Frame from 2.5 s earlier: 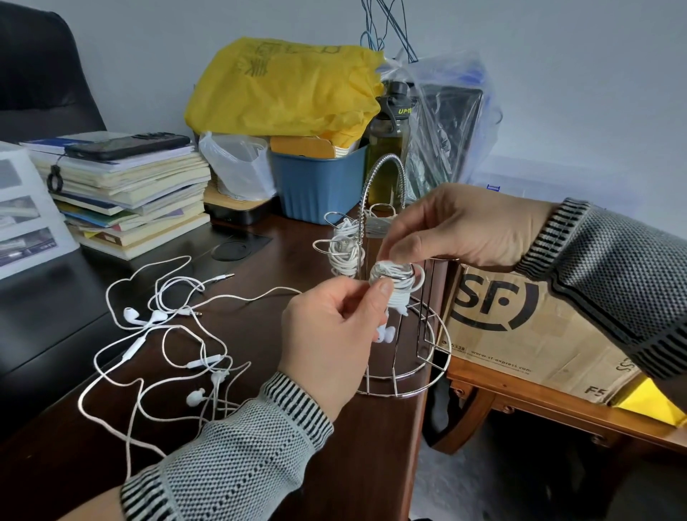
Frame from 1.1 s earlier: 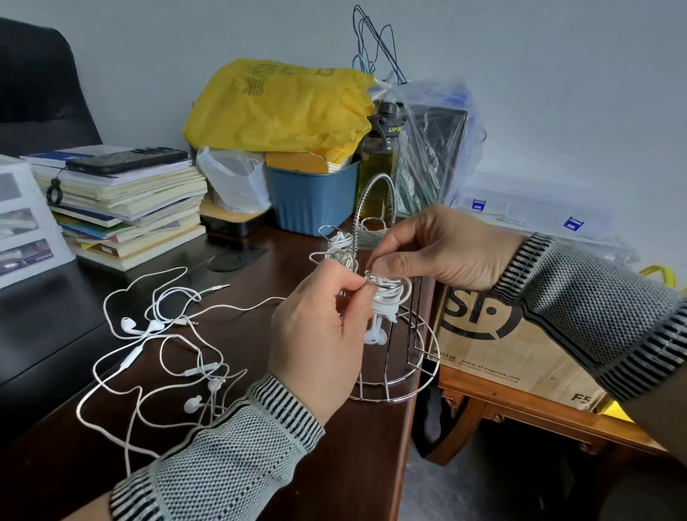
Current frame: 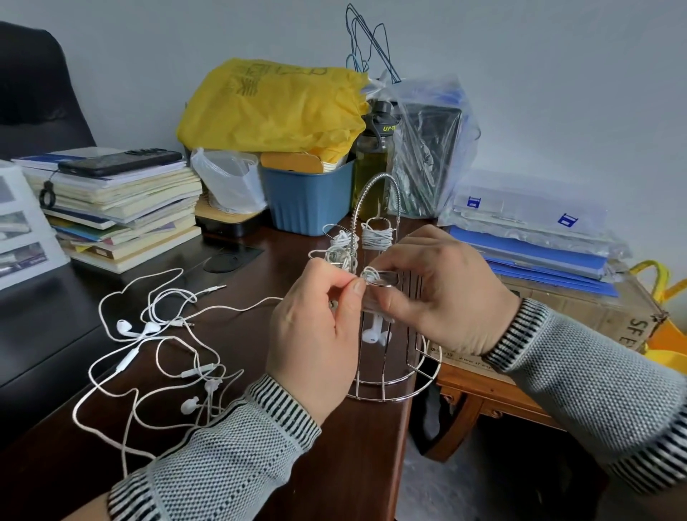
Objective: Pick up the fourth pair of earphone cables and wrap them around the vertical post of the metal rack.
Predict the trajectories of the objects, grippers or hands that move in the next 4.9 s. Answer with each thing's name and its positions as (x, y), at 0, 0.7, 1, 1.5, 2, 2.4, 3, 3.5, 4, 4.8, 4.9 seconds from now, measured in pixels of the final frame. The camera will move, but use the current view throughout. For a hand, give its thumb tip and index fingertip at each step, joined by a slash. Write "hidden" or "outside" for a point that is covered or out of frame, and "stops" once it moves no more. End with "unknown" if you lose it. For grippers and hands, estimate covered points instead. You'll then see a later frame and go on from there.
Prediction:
coiled white earphones: (375, 293) (379, 293) (380, 291) (381, 294) (381, 294) (382, 290) (381, 284) (381, 284) (383, 281) (323, 253) (323, 253)
left hand: (356, 277)/(354, 284) (348, 275)/(349, 288) (322, 258)/(350, 298) (378, 252)/(368, 313) (378, 258)/(366, 299) (369, 255)/(367, 300) (348, 259)/(371, 300) (361, 318)/(381, 317) (360, 321)/(374, 326) (346, 320)/(357, 334) (345, 319)/(355, 331)
right hand: (372, 285)/(368, 278) (423, 276)/(414, 252) (430, 272)/(428, 310) (398, 253)/(388, 322) (393, 260)/(386, 306) (393, 259)/(387, 310) (412, 268)/(393, 305) (371, 311)/(371, 328) (370, 325)/(370, 347) (401, 342)/(416, 301) (389, 369)/(408, 304)

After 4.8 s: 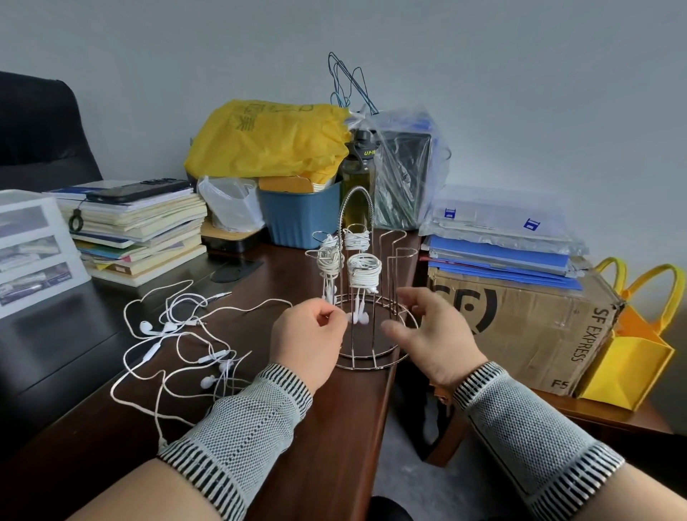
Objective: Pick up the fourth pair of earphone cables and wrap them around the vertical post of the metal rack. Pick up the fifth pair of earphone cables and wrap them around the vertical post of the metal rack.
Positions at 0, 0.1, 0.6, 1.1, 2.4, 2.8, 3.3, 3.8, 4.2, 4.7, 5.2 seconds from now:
metal wire rack: (363, 295) (359, 296) (350, 282) (344, 275) (344, 281) stops
white wired earphones: (195, 381) (195, 381) (195, 381) (195, 381) (195, 381) (195, 381) (195, 381) (195, 381) (192, 400) stops
left hand: (335, 308)/(345, 319) (334, 307)/(343, 317) (326, 307)/(325, 297) (319, 318)/(325, 304) (258, 298)/(272, 291) (180, 349)/(192, 346) (192, 346)/(213, 350) (214, 353)/(214, 366) (213, 349)/(216, 343) (211, 366)/(217, 352) (214, 393)/(216, 374)
right hand: (381, 323)/(393, 291) (372, 346)/(387, 295) (349, 349)/(372, 334) (338, 336)/(358, 323) (289, 345)/(280, 346) (263, 344)/(250, 348) (243, 366)/(243, 370) (257, 338)/(247, 335) (237, 344)/(236, 356) (216, 375)/(224, 367) (235, 363)/(227, 362)

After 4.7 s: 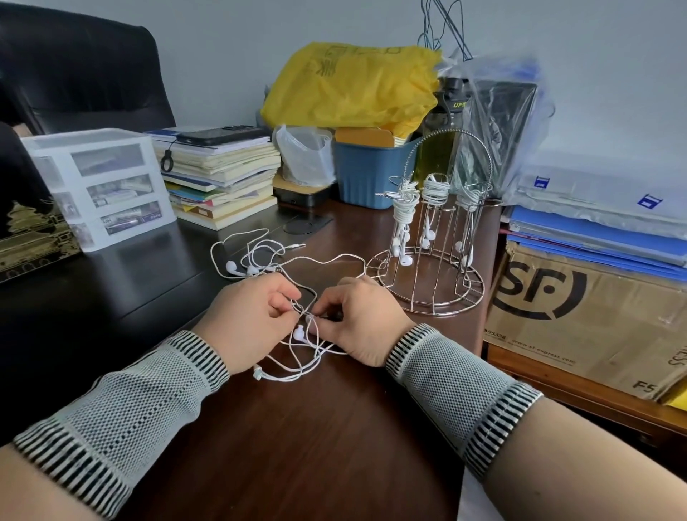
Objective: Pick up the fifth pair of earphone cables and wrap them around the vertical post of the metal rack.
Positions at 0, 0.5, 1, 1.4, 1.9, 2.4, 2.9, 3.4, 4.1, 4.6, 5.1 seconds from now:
white wired earphones: (302, 342) (303, 341) (300, 345) (303, 346) (314, 346) (314, 347) (334, 319) (407, 297) (387, 238) (380, 240) (382, 284)
left hand: (295, 311)/(302, 299) (299, 336)/(303, 319) (309, 335)/(312, 323) (314, 336)/(312, 333) (325, 318)/(331, 306) (333, 317)/(335, 305) (326, 322)/(339, 301) (429, 259)/(417, 230) (432, 117)/(423, 147) (403, 131)/(411, 153) (430, 206)/(409, 231)
right hand: (301, 320)/(307, 314) (319, 311)/(310, 309) (314, 329)/(317, 333) (318, 325)/(316, 328) (329, 333)/(336, 340) (330, 339)/(334, 346) (397, 273)/(398, 288) (469, 194)/(473, 205) (480, 183)/(483, 193) (473, 147)/(454, 157) (470, 181)/(441, 171)

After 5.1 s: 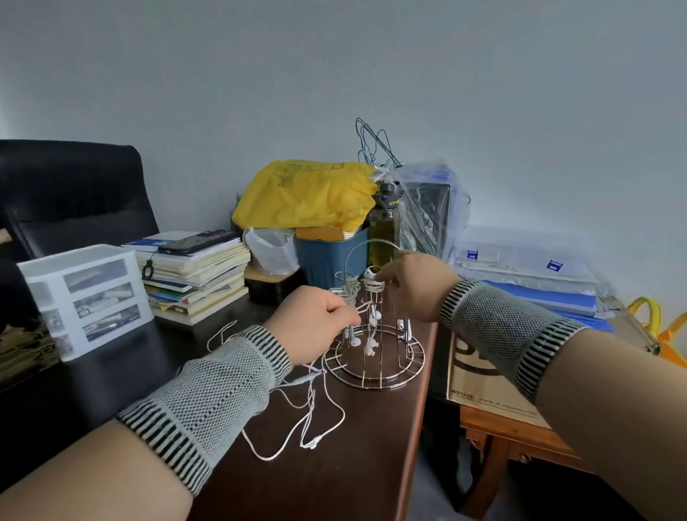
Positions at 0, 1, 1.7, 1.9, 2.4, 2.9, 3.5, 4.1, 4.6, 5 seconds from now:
white wired earphones: (311, 381) (338, 361) (304, 415) (301, 404) (310, 372) (349, 360) (348, 370) (350, 365) (346, 361) (348, 351)
left hand: (357, 307)/(346, 325) (356, 349)/(351, 372) (336, 354)/(326, 377) (329, 352)/(315, 376) (304, 329)/(308, 346) (354, 348)/(348, 373) (343, 358)/(336, 377) (328, 352)/(325, 367) (340, 345)/(335, 365) (308, 340)/(308, 351)
right hand: (390, 280)/(371, 272) (344, 326)/(347, 357) (334, 355)/(323, 321) (349, 346)/(362, 365) (381, 363)/(385, 369) (365, 332)/(378, 377) (384, 363)/(370, 359) (385, 356)/(402, 386) (353, 347)/(357, 372) (403, 349)/(408, 366)

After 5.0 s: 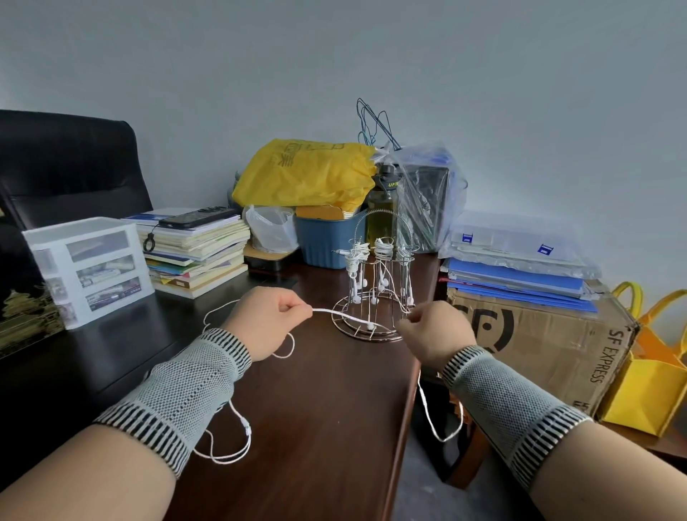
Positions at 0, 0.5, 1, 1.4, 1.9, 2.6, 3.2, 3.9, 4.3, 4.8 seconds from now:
white wired earphones: (349, 318) (348, 301) (335, 302) (349, 294) (335, 300) (360, 334) (424, 362) (423, 369) stops
left hand: (311, 305)/(311, 316) (312, 294)/(314, 306) (326, 294)/(329, 304) (322, 287)/(326, 297) (325, 293)/(329, 301) (328, 288)/(332, 298) (353, 290)/(362, 291) (370, 301)/(376, 292) (371, 315)/(373, 315) (389, 316)/(382, 325)
right hand: (401, 317)/(405, 334) (389, 290)/(384, 311) (350, 290)/(346, 278) (381, 281)/(394, 309) (343, 293)/(340, 275) (365, 295)/(358, 291) (415, 316)/(425, 342) (392, 316)/(395, 311) (395, 321)/(393, 320) (400, 320)/(390, 319)

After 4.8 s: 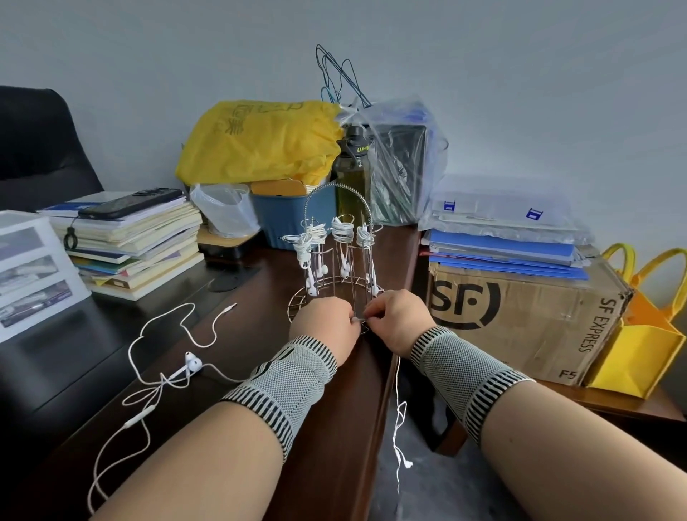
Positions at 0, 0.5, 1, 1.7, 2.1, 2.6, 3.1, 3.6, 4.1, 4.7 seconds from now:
white wired earphones: (397, 371) (383, 318) (380, 320) (365, 302) (363, 309) (352, 305) (357, 253) (376, 284) (361, 287) (362, 295)
left hand: (358, 309)/(352, 318) (318, 282)/(312, 301) (312, 250)/(326, 271) (240, 219)/(263, 233) (330, 275)/(343, 258) (340, 266)/(333, 272) (330, 281)/(335, 289) (308, 262)/(315, 258) (310, 267)/(323, 263) (329, 261)/(333, 271)
right hand: (371, 313)/(361, 311) (376, 302)/(379, 317) (341, 268)/(349, 286) (359, 272)/(355, 281) (332, 257)/(333, 261) (343, 254)/(344, 263) (370, 167)/(365, 188) (332, 223)/(338, 228) (338, 225)/(357, 234) (319, 242)/(324, 256)

